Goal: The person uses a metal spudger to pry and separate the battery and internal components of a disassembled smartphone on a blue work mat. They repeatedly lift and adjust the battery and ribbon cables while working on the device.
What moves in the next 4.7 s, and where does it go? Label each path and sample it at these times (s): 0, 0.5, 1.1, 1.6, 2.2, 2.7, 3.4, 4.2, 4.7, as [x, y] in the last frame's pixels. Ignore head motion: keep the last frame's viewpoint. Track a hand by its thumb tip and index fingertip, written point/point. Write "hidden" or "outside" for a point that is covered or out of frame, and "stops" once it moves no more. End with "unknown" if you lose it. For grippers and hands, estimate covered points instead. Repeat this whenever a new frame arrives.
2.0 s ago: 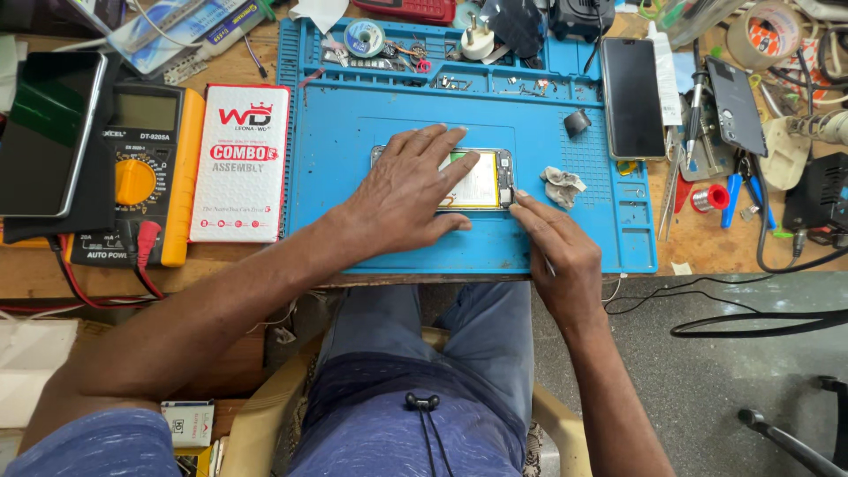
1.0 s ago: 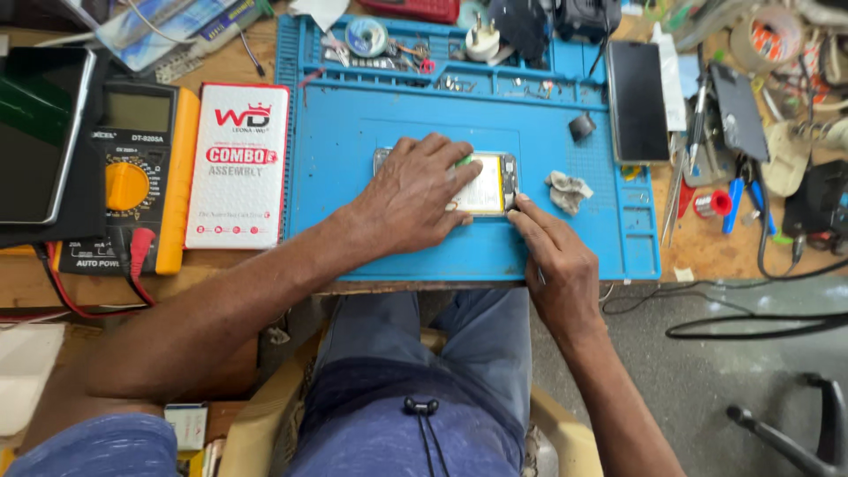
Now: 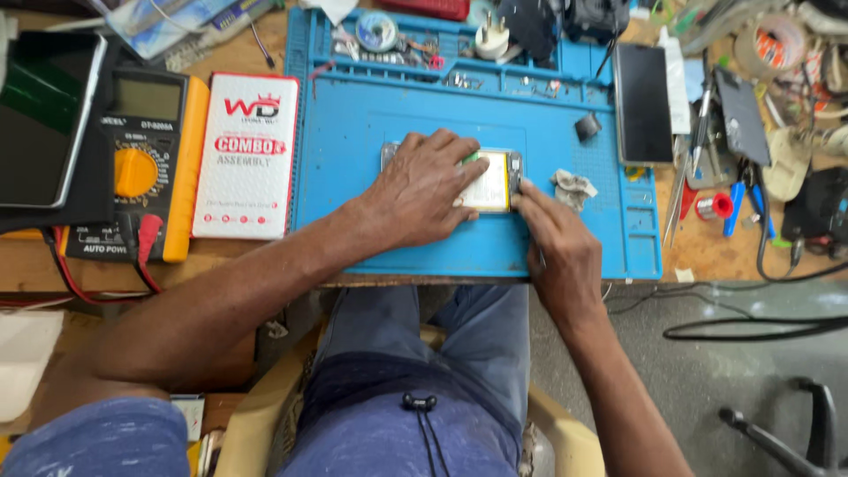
thin metal spudger: [537, 245] [535, 238] [532, 238] [533, 232] [610, 240] [614, 226] [621, 206] stops
crumpled grey-white cloth: [574, 187] [574, 187] [574, 187] [574, 187] [574, 187] [558, 191] [528, 201] [520, 154] [519, 146]
left hand: [468, 218]/[480, 163] [469, 218]/[480, 163] [469, 218]/[480, 162] [466, 218]/[477, 167] [528, 179]/[525, 172] [527, 164]/[518, 138] [488, 223]/[497, 159] [486, 225]/[493, 163] [486, 225]/[488, 172]
right hand: [540, 238]/[519, 203] [539, 230]/[518, 196] [530, 226]/[513, 192] [529, 220]/[515, 188] [601, 241]/[613, 207] [563, 196]/[565, 181] [527, 182]/[535, 190] [524, 155]/[531, 162] [519, 145]/[526, 152]

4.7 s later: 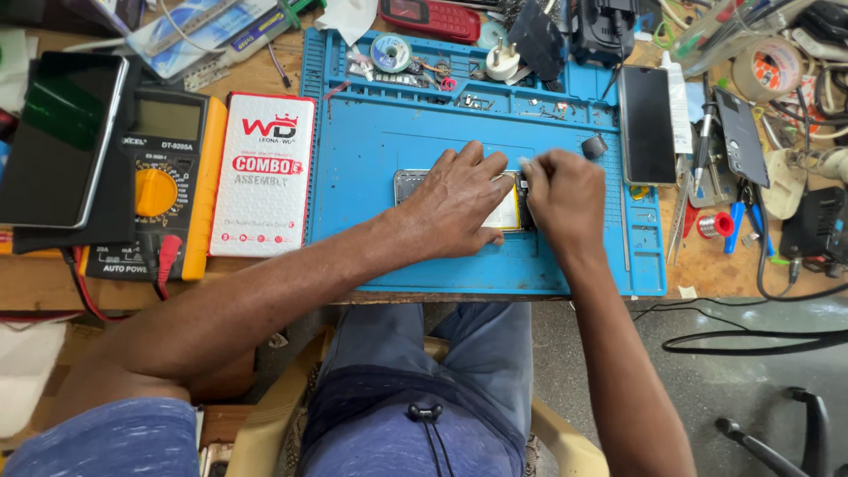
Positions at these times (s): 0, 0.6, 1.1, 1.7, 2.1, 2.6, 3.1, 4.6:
disassembled smartphone: [461, 200] [465, 216] [465, 207] [463, 211] [467, 207] [466, 211] [478, 213] [478, 213]
crumpled grey-white cloth: [526, 166] [584, 227] [542, 207] [545, 212] [549, 216] [535, 167] [539, 188] hidden
left hand: [495, 246]/[497, 194] [507, 230]/[522, 178] [497, 245]/[519, 178] [496, 243]/[520, 177] [497, 242]/[517, 181] [499, 243]/[520, 177] [536, 199]/[560, 192] [544, 192]/[562, 162]
right hand: [527, 166]/[534, 173] [592, 238]/[595, 217] [537, 209]/[544, 205] [536, 205]/[542, 206] [536, 202]/[543, 203] [545, 168]/[546, 167] [585, 209]/[595, 196] [631, 230]/[642, 202]

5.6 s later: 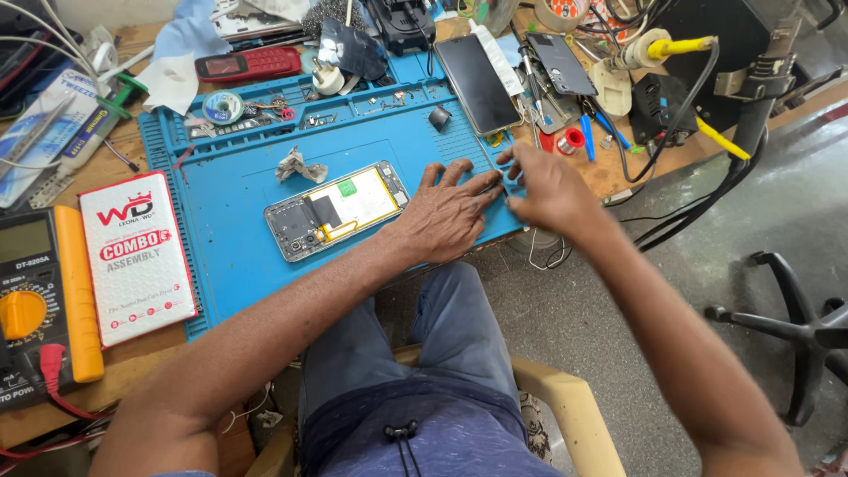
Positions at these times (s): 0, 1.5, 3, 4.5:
disassembled smartphone: [337, 212] [322, 206] stops
thin metal spudger: hidden [430, 179] [416, 198] [411, 200]
left hand: [477, 219]/[496, 184] [378, 233]/[353, 166] [363, 233]/[354, 171] [363, 234]/[355, 172]
right hand: [513, 199]/[506, 162] [426, 178]/[439, 174] [403, 197]/[394, 185] [403, 199]/[393, 186]

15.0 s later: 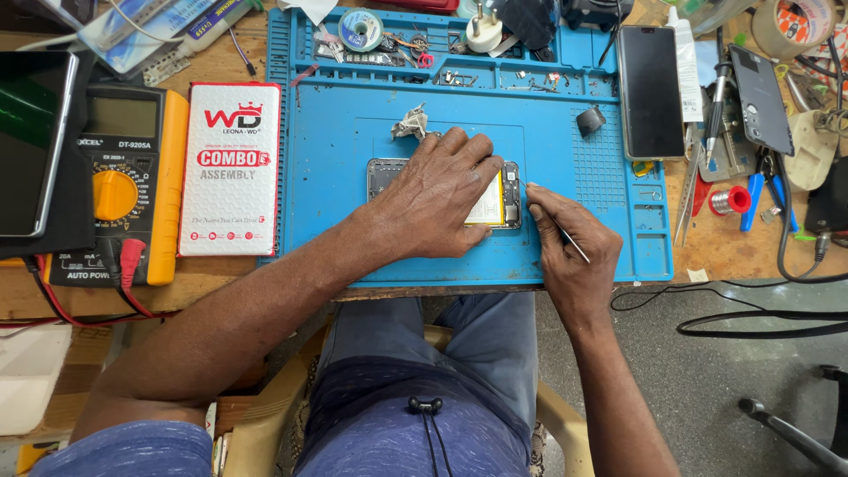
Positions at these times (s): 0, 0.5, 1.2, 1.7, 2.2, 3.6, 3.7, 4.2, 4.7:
disassembled smartphone: [444, 193] [442, 195] [456, 208] [450, 198] [465, 193] [485, 187] stops
thin metal spudger: [558, 227] [607, 223] [614, 225] [569, 203] [608, 234] [588, 193] [591, 196] [554, 214] [536, 207]
left hand: [477, 231]/[494, 163] [517, 179]/[521, 174] [547, 168]/[541, 150] [482, 243]/[493, 161] [511, 185]/[484, 136] [488, 200]/[481, 131] [484, 204]/[481, 130] [489, 208]/[494, 143] [488, 204]/[493, 141]
right hand: [533, 208]/[532, 188] [589, 202]/[588, 182] [594, 209]/[593, 190] [541, 191]/[539, 174] [580, 212]/[576, 190] [587, 189]/[665, 130] [600, 181]/[629, 137] [535, 204]/[534, 184] [520, 196]/[519, 175]

